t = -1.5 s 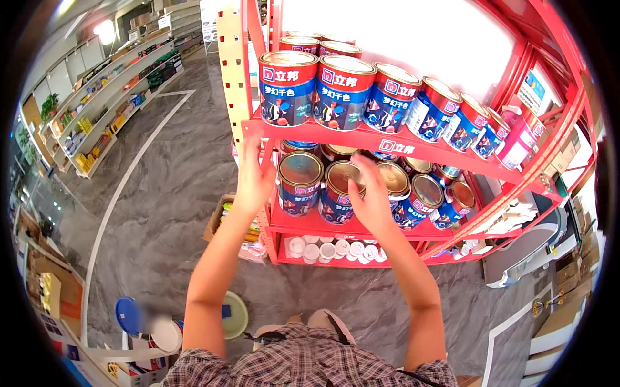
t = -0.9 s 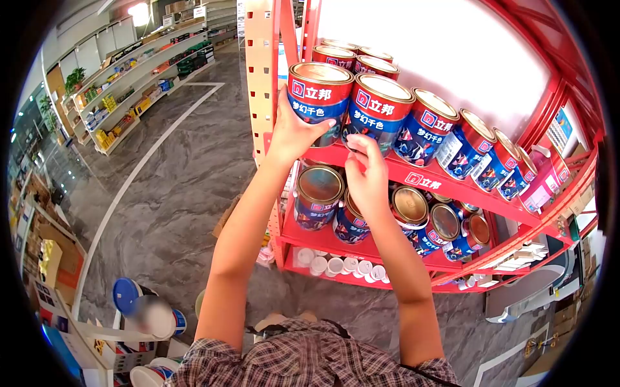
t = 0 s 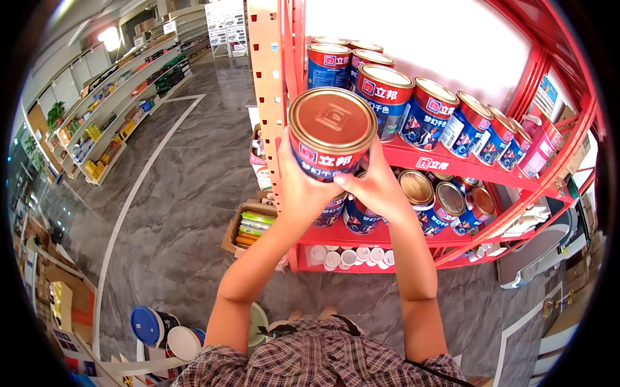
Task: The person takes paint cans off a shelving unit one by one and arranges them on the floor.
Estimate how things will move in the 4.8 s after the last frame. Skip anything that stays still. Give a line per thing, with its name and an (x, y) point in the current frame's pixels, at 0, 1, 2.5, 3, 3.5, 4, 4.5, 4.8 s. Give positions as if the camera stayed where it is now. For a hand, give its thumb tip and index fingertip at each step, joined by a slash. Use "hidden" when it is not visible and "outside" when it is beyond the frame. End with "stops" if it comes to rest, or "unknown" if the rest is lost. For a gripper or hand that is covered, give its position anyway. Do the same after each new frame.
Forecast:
red and blue paint can: (331, 134) (362, 298) (315, 308) stops
red and blue paint can: (384, 100) (384, 100) (384, 100) (384, 100) (384, 100) (384, 100) (380, 99) (386, 114)
left hand: (352, 177)/(287, 128) (352, 304)/(345, 284) (314, 310)/(310, 306) (313, 305)/(309, 298) (317, 245)/(315, 230) (402, 139)/(360, 91) (398, 117)/(351, 75) (401, 156)/(349, 95)
right hand: (334, 176)/(360, 120) (376, 302)/(380, 290) (321, 308)/(322, 304) (329, 308)/(335, 304) (356, 244)/(370, 230) (419, 145)/(443, 128) (404, 137)/(421, 117) (437, 117)/(408, 109)

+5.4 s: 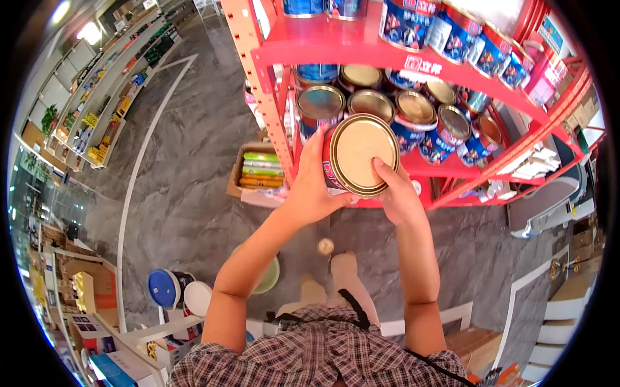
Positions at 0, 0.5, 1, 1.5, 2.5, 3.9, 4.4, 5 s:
red and blue paint can: (359, 155) (366, 222) (352, 242) (343, 243) stops
red and blue paint can: (408, 22) hidden hidden hidden hidden (413, 13) (429, 24) (388, 172)
left hand: (355, 197)/(320, 129) (361, 240)/(352, 208) (346, 243)/(345, 235) (337, 246)/(337, 241) (333, 238)/(333, 232) (427, 30)/outside (431, 69)/(383, 0) (367, 200)/(356, 136)
right hand: (378, 156)/(373, 143) (373, 223)/(375, 211) (355, 243)/(360, 236) (346, 243)/(350, 239) (349, 234)/(357, 229) (429, 43)/(434, 20) (470, 22)/(436, 25) (392, 161)/(389, 147)

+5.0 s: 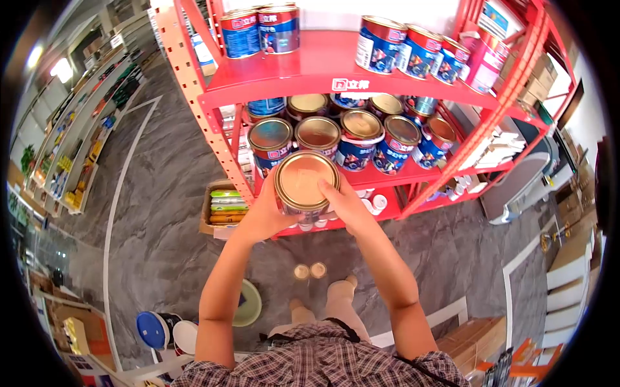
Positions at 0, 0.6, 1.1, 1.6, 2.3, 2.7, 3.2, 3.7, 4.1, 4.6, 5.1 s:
red and blue paint can: (306, 186) (350, 252) (328, 287) (308, 292) stops
left hand: (304, 216)/(285, 161) (353, 273)/(340, 241) (327, 295)/(319, 281) (303, 297)/(297, 289) (304, 293)/(296, 288) (298, 291)/(293, 286) (277, 273)/(277, 266) (263, 188)/(264, 171) (250, 57)/(239, 32) (255, 30)/(230, 17) (246, 28)/(229, 18)
right hand: (321, 177)/(321, 165) (357, 249)/(358, 238) (334, 284)/(336, 276) (311, 290)/(313, 284) (307, 288)/(309, 283) (309, 287)/(313, 284) (290, 270)/(292, 261) (293, 177)/(292, 161) (284, 52)/(295, 31) (268, 26)/(295, 5) (273, 25)/(293, 6)

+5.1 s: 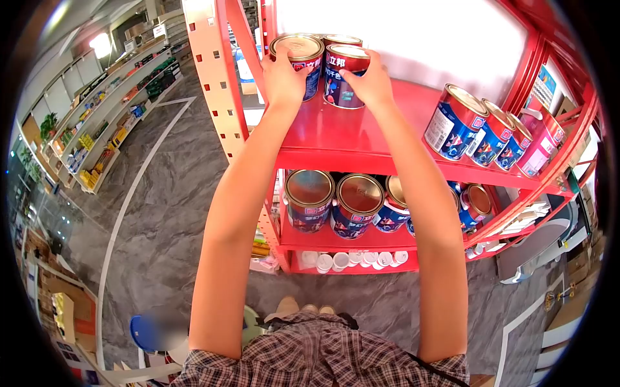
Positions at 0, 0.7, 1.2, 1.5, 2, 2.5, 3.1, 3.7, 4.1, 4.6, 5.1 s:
red and blue paint can: (297, 65) (317, 93) (350, 123) (409, 201) (379, 316) (365, 330) (338, 340) (329, 329) stops
left hand: (308, 69)/(289, 52) (316, 95)/(291, 65) (366, 157)/(321, 101) (421, 247)/(378, 182) (364, 344)/(366, 291) (350, 346)/(338, 321) (336, 344)/(329, 337) (327, 331)/(322, 327) (325, 331)/(320, 329) (323, 329)/(324, 326) (322, 289)/(323, 280)
right hand: (342, 73)/(369, 53) (335, 106)/(333, 67) (356, 148)/(371, 88) (421, 242)/(446, 170) (392, 344)/(405, 281) (362, 351)/(389, 311) (342, 350)/(348, 331) (332, 330)/(334, 322) (332, 330)/(334, 323) (342, 329)/(344, 323) (348, 293)/(352, 281)

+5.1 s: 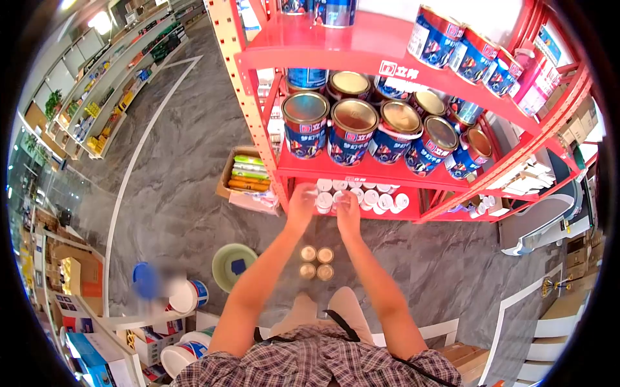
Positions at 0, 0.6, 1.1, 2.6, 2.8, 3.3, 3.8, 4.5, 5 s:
red and blue paint can: (335, 13) (335, 13) (334, 5) (344, 215) (351, 242) (380, 262) (370, 264) (352, 261) (345, 256)
left hand: (312, 198)/(313, 188) (339, 23)/outside (346, 2)/outside (354, 245)/(314, 213) (357, 266)/(334, 240) (379, 275)/(362, 264) (368, 273)/(360, 258) (349, 264)/(344, 258) (344, 260)/(338, 257)
right hand: (338, 205)/(342, 192) (366, 26)/(371, 10) outside (357, 227)/(363, 200) (363, 256)/(371, 228) (392, 272)/(393, 252) (378, 271)/(378, 256) (355, 266)/(357, 256) (348, 258)/(350, 251)

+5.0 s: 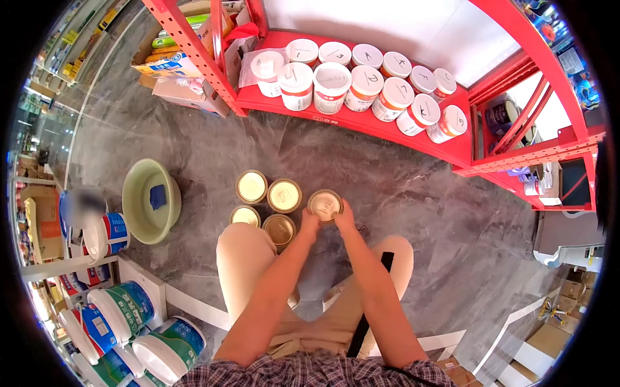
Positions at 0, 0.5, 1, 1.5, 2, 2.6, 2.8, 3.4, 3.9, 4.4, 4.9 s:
red and blue paint can: (325, 206) (327, 224) (327, 224) (327, 224) (327, 224) hidden hidden hidden hidden hidden hidden
left hand: (321, 214)/(312, 205) (305, 193)/(301, 177) unknown
right hand: (330, 211)/(337, 198) (347, 219)/(366, 189) unknown

